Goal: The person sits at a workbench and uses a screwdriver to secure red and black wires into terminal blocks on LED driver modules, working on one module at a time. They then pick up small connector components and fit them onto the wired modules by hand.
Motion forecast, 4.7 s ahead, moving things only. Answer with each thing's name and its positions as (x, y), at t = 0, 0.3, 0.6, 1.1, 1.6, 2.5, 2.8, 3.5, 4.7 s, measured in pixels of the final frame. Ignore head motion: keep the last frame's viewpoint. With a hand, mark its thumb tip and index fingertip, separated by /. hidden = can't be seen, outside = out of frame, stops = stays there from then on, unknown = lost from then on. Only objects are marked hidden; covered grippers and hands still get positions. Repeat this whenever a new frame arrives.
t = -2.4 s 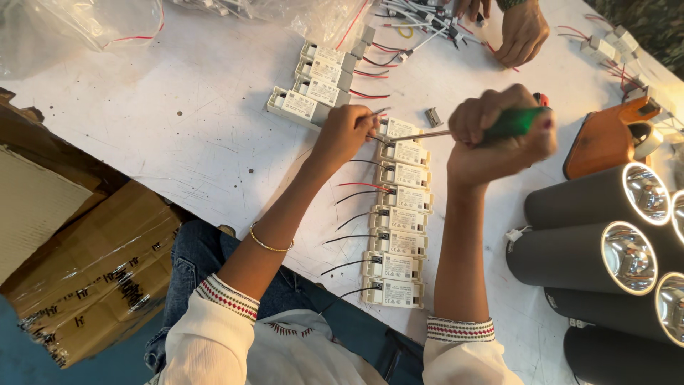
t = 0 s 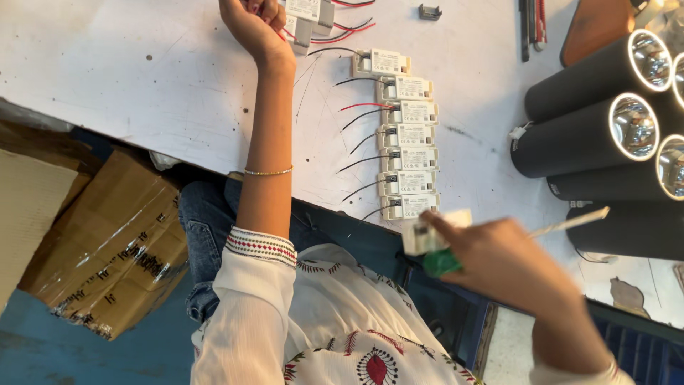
green-handled screwdriver: (449, 260) (421, 256) (420, 233) (479, 232) (477, 226) (570, 243) (552, 240) (534, 239) (519, 241)
white LED driver module: (436, 230) (415, 231) (412, 207) (419, 203) stops
few short red and black wires: (280, 32) (281, 83) (283, 151) (398, 210) (407, 223) (375, 216) (377, 214) (382, 215) (384, 210)
right hand: (440, 271)/(428, 208) (414, 267)/(404, 212) (417, 243)/(394, 189) (433, 224)/(431, 213) (445, 221)/(438, 212) (630, 226)/(562, 217) (595, 216)/(549, 215) (550, 202)/(541, 219) (536, 208)/(528, 231)

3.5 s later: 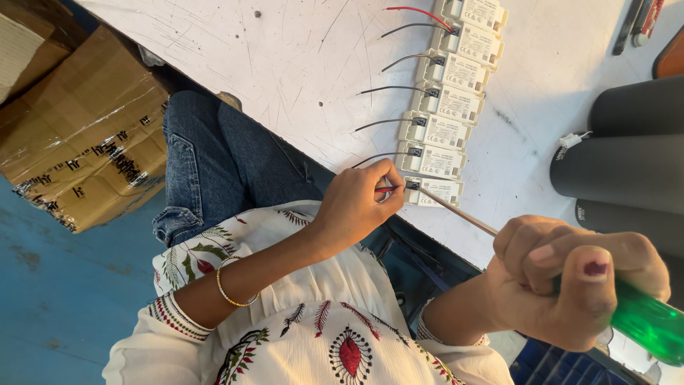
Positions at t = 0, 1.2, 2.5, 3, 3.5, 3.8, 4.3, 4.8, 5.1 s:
green-handled screwdriver: (561, 280) (541, 275) (581, 257) (545, 240) (550, 233) (333, 217) (322, 206) (387, 226) (449, 188)
few short red and black wires: (386, 189) (390, 184) (394, 181) (349, 166) (288, 180) (271, 193) (253, 178) (197, 153) (318, 127)
left hand: (404, 193)/(394, 192) (407, 187)/(398, 186) (411, 182)/(404, 179) (369, 172)/(363, 170) (296, 161)/(312, 177) (241, 143)/(276, 159) (238, 180)/(279, 175) (200, 166)/(236, 168) (319, 135)/(331, 152)
right hand: (603, 247)/(577, 259) (579, 247)/(555, 267) (571, 203)/(542, 238) (529, 187)/(501, 217) (509, 185)/(487, 204) (301, 219)/(299, 199) (283, 215)/(287, 216) (341, 221)/(328, 225) (430, 143)/(408, 145)

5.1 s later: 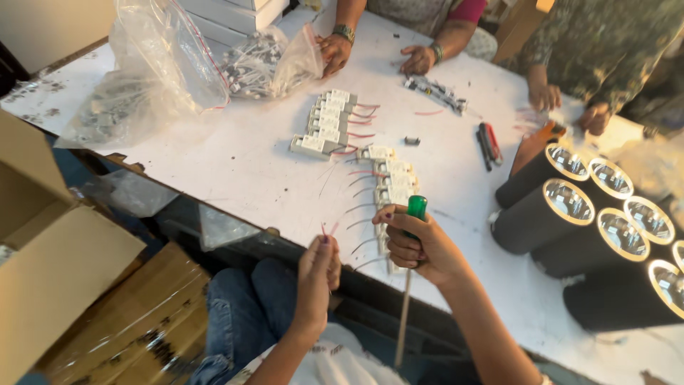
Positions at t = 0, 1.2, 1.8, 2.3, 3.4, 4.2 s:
green-handled screwdriver: (413, 241) (298, 227) (290, 215) (280, 191) (546, 303) (496, 266)
few short red and black wires: (327, 235) hidden (292, 233) (296, 223) hidden hidden
bunch of short red wires: (319, 45) (314, 43) (330, 42) (338, 154) (368, 205) (368, 209)
left hand: (329, 239)/(338, 252) (293, 221)/(300, 234) (295, 219)/(303, 232) (279, 203)/(301, 215) (369, 248)/(382, 268) (389, 262)/(382, 257)
right hand: (390, 217)/(379, 223) (318, 49)/(327, 45) (340, 47)/(346, 44) (365, 178)/(360, 183) (616, 290)/(618, 300) (563, 263)/(565, 266)

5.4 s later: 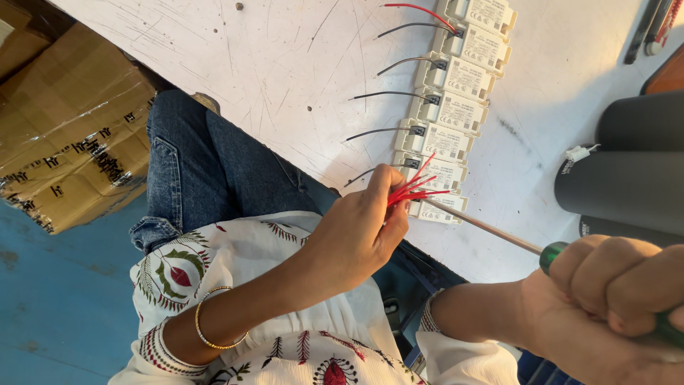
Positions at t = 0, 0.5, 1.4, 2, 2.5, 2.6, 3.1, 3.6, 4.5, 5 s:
green-handled screwdriver: (554, 258) (555, 257) (549, 272) (566, 235) (544, 219) (542, 214) (548, 202) (548, 202) (534, 204) (536, 201)
bunch of short red wires: (409, 190) (410, 181) (410, 181) (411, 133) (404, 141) (402, 139) (414, 138) (414, 143) (408, 144) (411, 137)
left hand: (409, 210)/(399, 189) (409, 195)/(403, 185) (408, 195)/(399, 185) (404, 151)/(394, 136) (403, 158)/(391, 143) (404, 159)/(392, 145) (407, 158)/(400, 144) (409, 159)/(399, 147) (410, 155)/(399, 147) (406, 155)/(393, 144)
right hand: outside/(667, 316) outside/(618, 314) outside/(656, 328) outside/(654, 297) outside/(656, 259) outside/(654, 253) outside/(667, 247) outside/(668, 251) outside/(640, 256) outside/(639, 249)

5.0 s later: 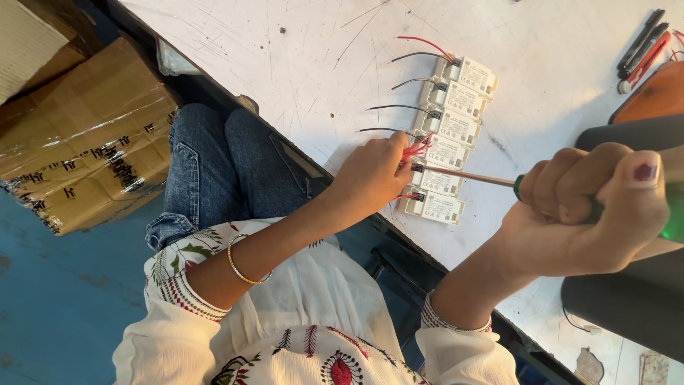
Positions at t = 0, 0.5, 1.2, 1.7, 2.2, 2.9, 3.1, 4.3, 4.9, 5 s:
green-handled screwdriver: (523, 187) (531, 187) (515, 198) (513, 195) (511, 194) (519, 195) (518, 196) (510, 196) stops
bunch of short red wires: (415, 150) (424, 156) (401, 150) (375, 135) (381, 147) (392, 148) (395, 150) (406, 150) stops
left hand: (410, 165)/(399, 155) (413, 168)/(404, 158) (400, 161)/(390, 153) (378, 144)/(368, 141) (394, 158)/(388, 149) (403, 158)/(392, 156) (404, 160)/(390, 160) (408, 162)/(401, 155) stops
right hand: (647, 164)/(604, 224) (659, 164)/(619, 222) (622, 186)/(616, 209) (609, 175)/(606, 205) (598, 163)/(588, 208) (603, 177)/(599, 206) (607, 175)/(598, 210) (595, 169)/(588, 214) (607, 175)/(596, 201) (598, 170)/(591, 200)

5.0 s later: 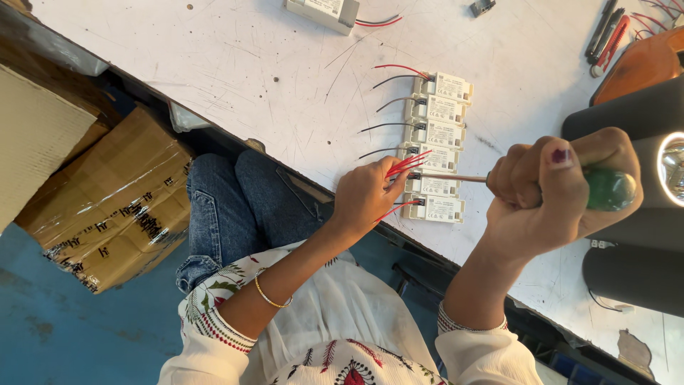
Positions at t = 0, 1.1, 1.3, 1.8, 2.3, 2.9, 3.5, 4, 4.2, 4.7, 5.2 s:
green-handled screwdriver: (494, 181) (545, 179) (539, 187) (635, 106) (563, 48) (510, 26) outside (607, 1) outside outside outside
white LED driver module: hidden outside outside outside (538, 32) (446, 28) (440, 35) stops
white LED driver module: hidden outside outside outside (547, 48) (444, 55) (440, 60) stops
white LED driver with grey end cap: (323, 10) (323, 10) (323, 10) (323, 10) (323, 10) (323, 10) outside (575, 6) outside outside hidden
bunch of short red wires: (404, 165) (386, 164) (366, 157) (302, 99) (313, 98) (321, 105) (315, 109) (317, 111) (315, 107) (364, 50) (409, 1)
left hand: (408, 173)/(400, 168) (394, 168)/(394, 170) (372, 162)/(378, 166) (304, 112)/(320, 124) (314, 108)/(325, 116) (323, 113)/(335, 119) (318, 116)/(328, 123) (318, 121)/(328, 127) (316, 118)/(324, 135) (360, 63)/(367, 60) (419, 19)/(413, 14)
right hand: (563, 148)/(565, 176) (531, 144)/(525, 179) (520, 157)/(514, 188) (627, 32)/(631, 32) (532, 55)/(521, 5) (431, 51)/(446, 23) outside outside/(565, 14) outside/(593, 2) outside outside

